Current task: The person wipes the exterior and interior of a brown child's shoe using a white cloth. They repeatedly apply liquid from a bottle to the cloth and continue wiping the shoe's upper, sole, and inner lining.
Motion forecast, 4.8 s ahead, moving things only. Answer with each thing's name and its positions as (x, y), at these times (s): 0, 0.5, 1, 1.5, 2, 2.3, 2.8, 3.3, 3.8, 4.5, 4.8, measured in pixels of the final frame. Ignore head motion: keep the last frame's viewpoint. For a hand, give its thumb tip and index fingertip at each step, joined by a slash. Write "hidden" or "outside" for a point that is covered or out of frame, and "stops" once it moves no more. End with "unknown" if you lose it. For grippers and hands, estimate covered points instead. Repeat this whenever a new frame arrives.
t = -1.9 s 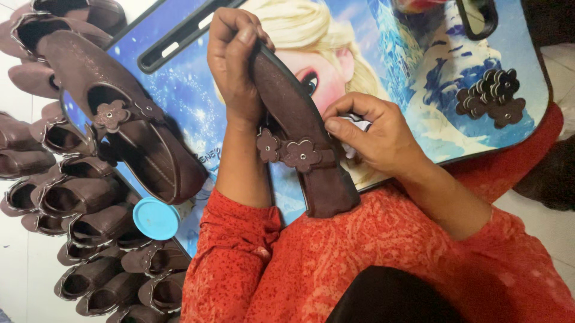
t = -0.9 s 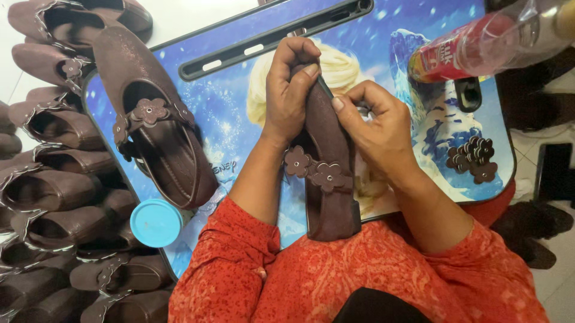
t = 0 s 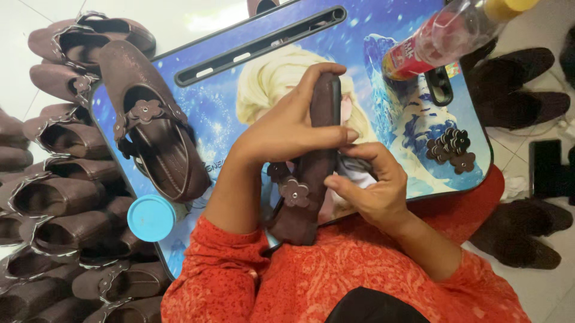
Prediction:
brown child's shoe with flower strap: (313, 163) (297, 192) (286, 198) (287, 206) (290, 205) (291, 204) (296, 205) (300, 205) stops
small white cloth: (357, 170) (356, 171) (342, 169) (344, 175) (347, 169) (349, 177) (353, 175) (359, 171) (361, 168) stops
left hand: (344, 139)/(333, 70) (330, 189)/(332, 120) (316, 196)/(328, 134) (320, 207)/(331, 143) (323, 207)/(331, 142) (326, 203)/(334, 142) (331, 205)/(338, 141) stops
right hand: (336, 176)/(346, 156) (352, 164)/(349, 152) (335, 159)/(331, 149) (333, 179)/(334, 158) (340, 174)/(337, 158) (334, 192)/(339, 158) (337, 194)/(341, 155) (343, 185)/(343, 153) (347, 179)/(345, 151) (338, 188)/(343, 155) (344, 190)/(345, 157)

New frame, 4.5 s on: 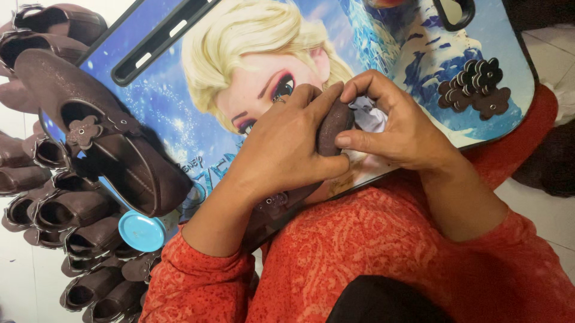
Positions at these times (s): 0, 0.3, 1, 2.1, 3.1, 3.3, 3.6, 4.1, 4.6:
right hand: (344, 143)/(345, 102) (351, 143)/(347, 104) (351, 134)/(346, 98) (358, 122)/(353, 104) (360, 118)/(355, 106) (358, 130)/(355, 109) stops

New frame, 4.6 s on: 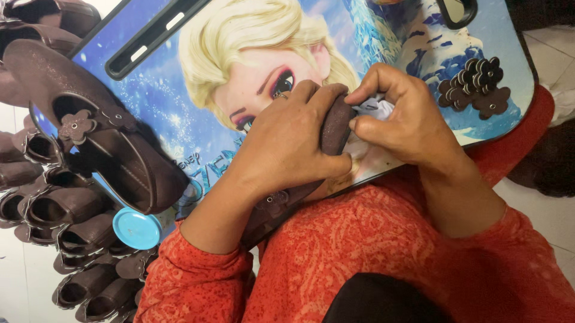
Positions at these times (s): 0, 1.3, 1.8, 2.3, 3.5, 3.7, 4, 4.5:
brown child's shoe with flower strap: (304, 168) (305, 169) (305, 169) (304, 170) (291, 173) (291, 173) (292, 171) (302, 165)
small white cloth: (376, 109) (379, 108) (380, 103) (380, 106) (341, 141) (364, 116) (350, 139) (366, 100)
left hand: (344, 161)/(341, 87) (344, 162)/(342, 87) (346, 162)/(343, 89) (346, 166)/(344, 91) (330, 161)/(335, 89) (329, 161)/(334, 89) (332, 160)/(337, 87) (348, 157)/(339, 84)
right hand: (358, 123)/(357, 105) (363, 121)/(358, 104) (364, 115)/(359, 104) (359, 122)/(358, 106) (338, 136)/(340, 128) (345, 112)/(348, 107) (346, 127)/(346, 120) (356, 99)/(358, 96)

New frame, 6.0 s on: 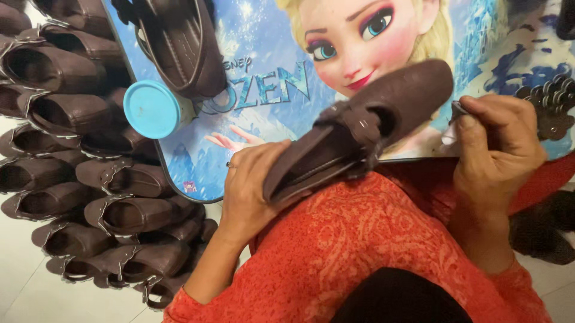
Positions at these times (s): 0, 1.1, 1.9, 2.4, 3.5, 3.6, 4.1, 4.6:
brown child's shoe with flower strap: (359, 130) (366, 133) (359, 116) (366, 116) outside stops
brown child's shoe with flower strap: (178, 31) (178, 31) (178, 31) (178, 31) (178, 31) outside outside (267, 39)
small white cloth: (455, 121) (405, 129) (487, 71) (466, 81) (414, 80) (414, 81) outside outside
left hand: (289, 187)/(286, 145) (309, 182)/(248, 150) (288, 166)/(288, 122) (308, 171)/(308, 125) (270, 11)/outside (231, 41)/outside (247, 67)/(222, 52) (287, 111)/(275, 87)
right hand: (471, 114)/(471, 107) (412, 127)/(412, 115) (493, 79)/(494, 66) (472, 77)/(473, 63) (421, 86)/(422, 69) (421, 86)/(423, 68) outside outside

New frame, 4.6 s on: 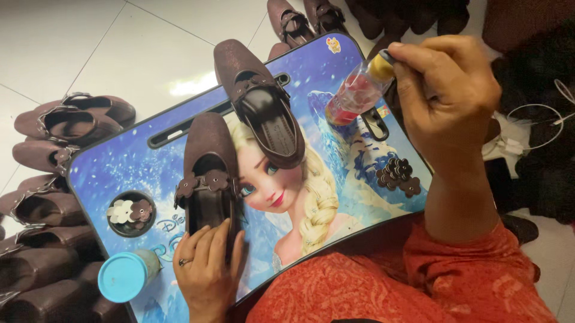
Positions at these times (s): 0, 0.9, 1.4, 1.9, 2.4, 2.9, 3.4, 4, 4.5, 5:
brown child's shoe with flower strap: (211, 188) (215, 181) (220, 182) (209, 189) (235, 230) (238, 230) (238, 226) (234, 225) (230, 240) (232, 235)
small white cloth: (390, 57) (456, 139) (408, 154) (352, 171) (286, 192) (257, 207) (258, 213) (293, 210) (298, 197) (255, 234)
plastic bottle with red label and yellow cap: (361, 92) (446, 117) (358, 94) (309, 128) stops
left hand: (240, 234)/(225, 221) (259, 233)/(175, 228) (272, 236)/(185, 228) (235, 246)/(192, 228) (204, 291)/(215, 265) (209, 288)/(219, 265) (214, 282)/(224, 260) (239, 291)/(215, 268) (239, 290)/(217, 269) (245, 246)/(247, 236)
right hand: (400, 62)/(399, 54) (465, 114)/(457, 100) (454, 117)/(450, 104) unknown

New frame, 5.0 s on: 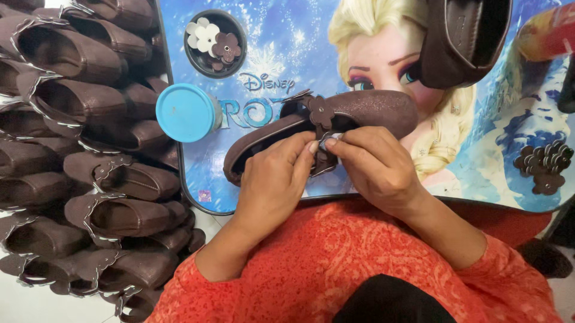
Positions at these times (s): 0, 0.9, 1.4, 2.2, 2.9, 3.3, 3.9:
brown child's shoe with flower strap: (322, 130) (321, 144) (329, 161) (351, 154) (364, 129) (355, 132) (352, 136)
small white cloth: (329, 141) (325, 157) (325, 155) (438, 142) (399, 190) (391, 145) (409, 210)
left hand: (314, 148)/(316, 138) (318, 172)/(315, 166) (334, 198)/(327, 195) (375, 209)/(372, 196) (374, 148)/(362, 138) (360, 154)/(356, 144) (357, 160)/(354, 147)
right hand: (341, 150)/(333, 141) (352, 157)/(342, 147) (346, 162)/(330, 149) (451, 140)/(448, 136) (416, 192)/(418, 183) (408, 155)/(408, 142) (417, 220)/(411, 206)

